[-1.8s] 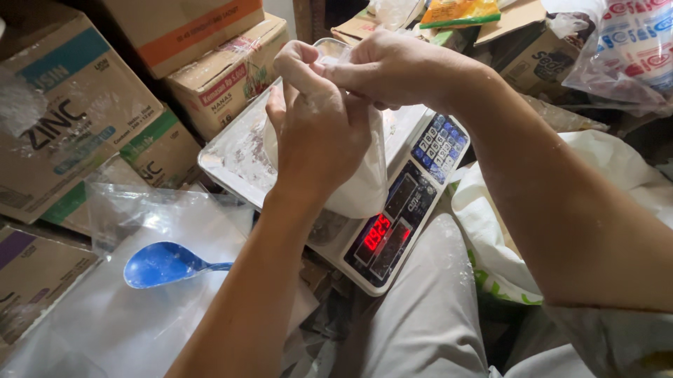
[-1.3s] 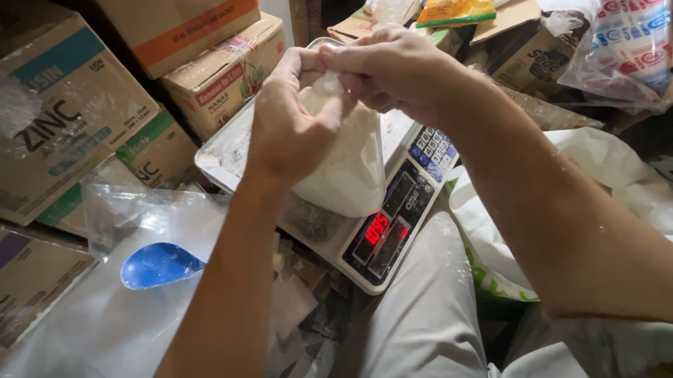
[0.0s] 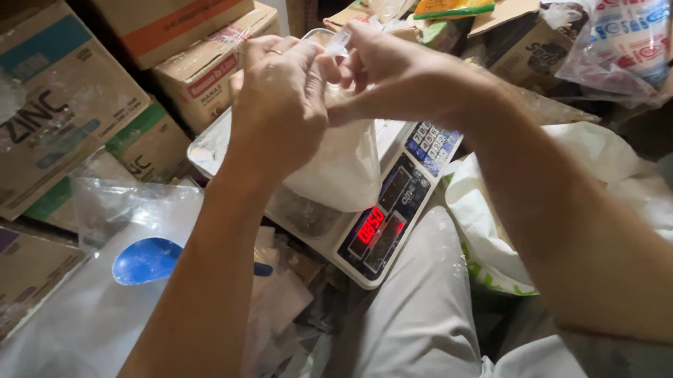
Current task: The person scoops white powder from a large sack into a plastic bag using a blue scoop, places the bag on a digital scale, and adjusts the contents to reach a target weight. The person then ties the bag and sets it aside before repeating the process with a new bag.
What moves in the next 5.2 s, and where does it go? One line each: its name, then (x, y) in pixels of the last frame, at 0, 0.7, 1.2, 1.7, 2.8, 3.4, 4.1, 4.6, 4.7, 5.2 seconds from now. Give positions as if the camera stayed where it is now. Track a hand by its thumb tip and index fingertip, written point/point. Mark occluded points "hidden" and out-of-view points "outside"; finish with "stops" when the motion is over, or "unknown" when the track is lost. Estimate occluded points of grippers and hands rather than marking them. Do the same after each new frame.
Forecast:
clear plastic bag filled with white powder: (339, 155) (362, 174) (319, 143) (325, 140) (345, 151) (333, 155) (322, 149) (321, 148) (322, 146) (548, 181)
left hand: (324, 64)/(328, 64) (348, 60)/(349, 56) outside/(312, 1) (283, 9)/(291, 3) (352, 73)/(347, 61) (326, 81)/(327, 74) (249, 134)/(255, 127) (265, 164)/(295, 149) (264, 159)/(295, 143) (432, 157)/(454, 135)
right hand: (327, 102)/(337, 68) (324, 69)/(337, 34) (291, 94)/(354, 67) (308, 49)/(329, 47) (351, 43)/(375, 73) (342, 46)/(367, 69) (278, 94)/(329, 53) (318, 72)/(331, 45) (324, 66)/(341, 12) outside

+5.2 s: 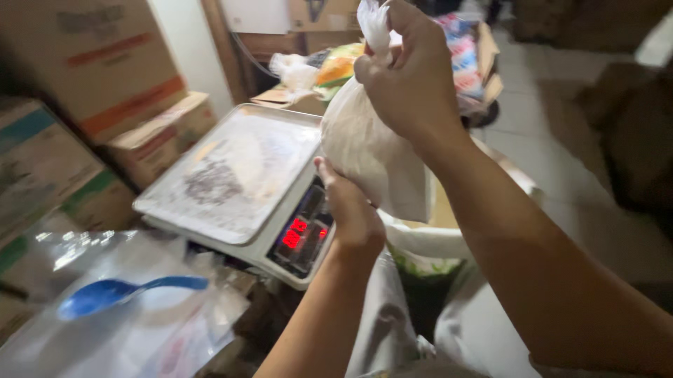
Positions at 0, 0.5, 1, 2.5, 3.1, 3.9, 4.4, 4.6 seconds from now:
clear plastic bag filled with white powder: (373, 149) (650, 245) outside outside hidden hidden hidden hidden
left hand: (321, 160)/(341, 150) (538, 214)/(548, 232) (626, 301)/(632, 332) outside outside outside (526, 161)/(532, 156) (461, 156)/(466, 149)
right hand: (364, 63)/(367, 43) outside outside outside outside outside (559, 145)/(567, 138) (489, 143)/(494, 136)

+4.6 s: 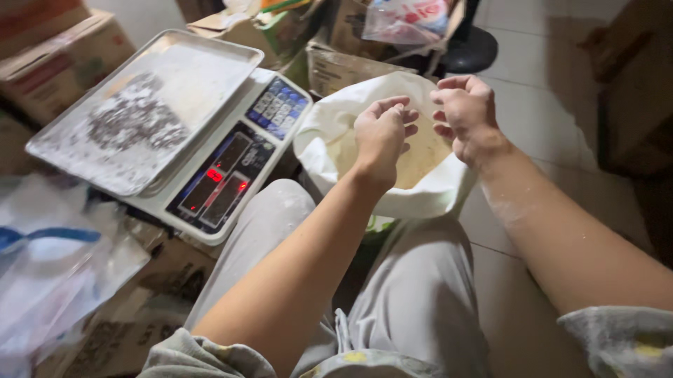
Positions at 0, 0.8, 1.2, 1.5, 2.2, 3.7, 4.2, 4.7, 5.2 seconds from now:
blue plastic scoop: (13, 237) (13, 237) (13, 237) (13, 237) outside outside outside stops
empty clear plastic bag: hidden (20, 213) (20, 213) (20, 213) (11, 232) (40, 146) (204, 119) (293, 83) (370, 91)
left hand: (399, 108)/(408, 100) (213, 160)/(209, 152) (95, 204)/(89, 199) (43, 230)/(18, 239) (12, 275)/outside (26, 271)/(6, 272) (122, 168)/(58, 169) (257, 123)/(228, 114) (305, 123)/(303, 117)
right hand: (435, 95)/(443, 86) (224, 154)/(222, 151) (98, 190)/(98, 188) (49, 205)/(35, 195) (19, 271)/(44, 234) (73, 139)/(79, 137) (247, 68)/(231, 57) (335, 65)/(327, 49) (434, 46)/(427, 16)

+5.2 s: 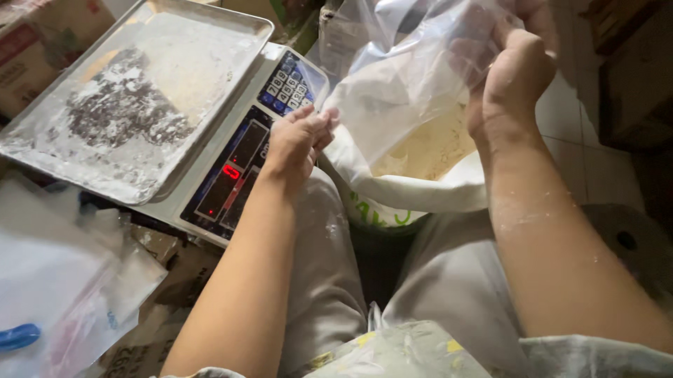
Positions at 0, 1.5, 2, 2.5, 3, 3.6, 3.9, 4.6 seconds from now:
empty clear plastic bag: (405, 79) (416, 136) (410, 126) (403, 134) (423, 145) (410, 141) (422, 148) (417, 138)
left hand: (324, 113)/(317, 105) (377, 138)/(365, 131) (363, 134)/(370, 130) (343, 115)/(335, 122) (387, 151)/(381, 141) (353, 98)/(360, 109) (403, 128)/(396, 128) (354, 112)/(363, 106)
right hand: (504, 32)/outside (443, 127)/(432, 125) (463, 135)/(449, 130) (466, 119)/(452, 116) (549, 72)/(503, 85) (450, 130)/(450, 109) (473, 107)/(477, 94) (480, 120)/(464, 113)

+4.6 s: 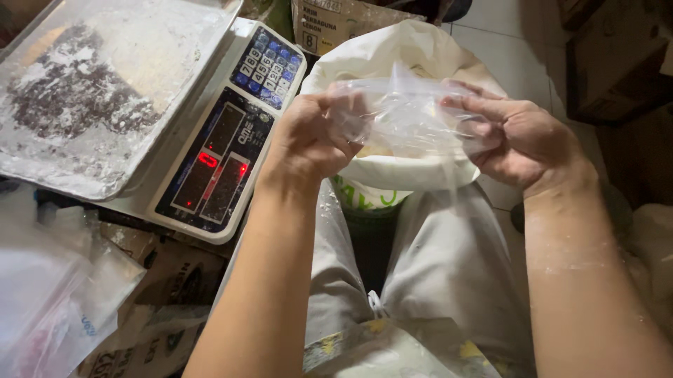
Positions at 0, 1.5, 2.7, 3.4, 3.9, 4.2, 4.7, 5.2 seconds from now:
empty clear plastic bag: (405, 118) (385, 68) (272, 55) (299, 58) (293, 71) (291, 76) (287, 76) (286, 81)
left hand: (337, 90)/(346, 84) (346, 70)/(340, 33) (240, 55)/(212, 38) (255, 66)/(241, 56) (250, 75)/(237, 63) (241, 83)/(233, 66) (232, 81)/(223, 64) (238, 89)/(231, 75)
right hand: (471, 96)/(454, 88) (410, 97)/(432, 32) (349, 178)/(342, 168) (387, 133)/(391, 135) (391, 127)/(390, 126) (377, 148)/(366, 126) (380, 138)/(378, 117) (373, 146)/(372, 131)

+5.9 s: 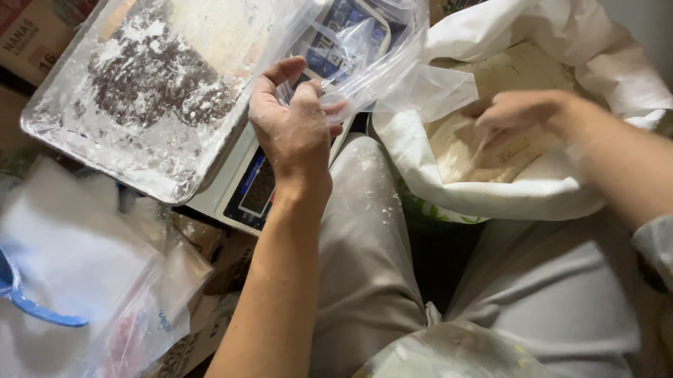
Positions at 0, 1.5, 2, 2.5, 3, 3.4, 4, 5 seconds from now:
empty clear plastic bag: (373, 63) (373, 61) (362, 65) (365, 68) (361, 81) (355, 57) (408, 91) (463, 137)
translucent plastic scooping cup: (463, 147) hidden (456, 154) (466, 156) (482, 141) (501, 126) (526, 119) (566, 95)
left hand: (309, 83)/(299, 62) (310, 113)/(308, 61) (304, 121)/(294, 61) (307, 129)/(296, 64) (322, 131)/(272, 62) (270, 86)/(233, 4) (345, 82)/(359, 37) (500, 67)/(502, 74)
right hand: (481, 135)/(476, 135) (462, 129)/(468, 88) (458, 141)/(454, 132) (484, 144)/(475, 147) (516, 130)/(506, 136) (560, 122)/(553, 116) (596, 122)/(588, 114) (592, 64)/(660, 20)

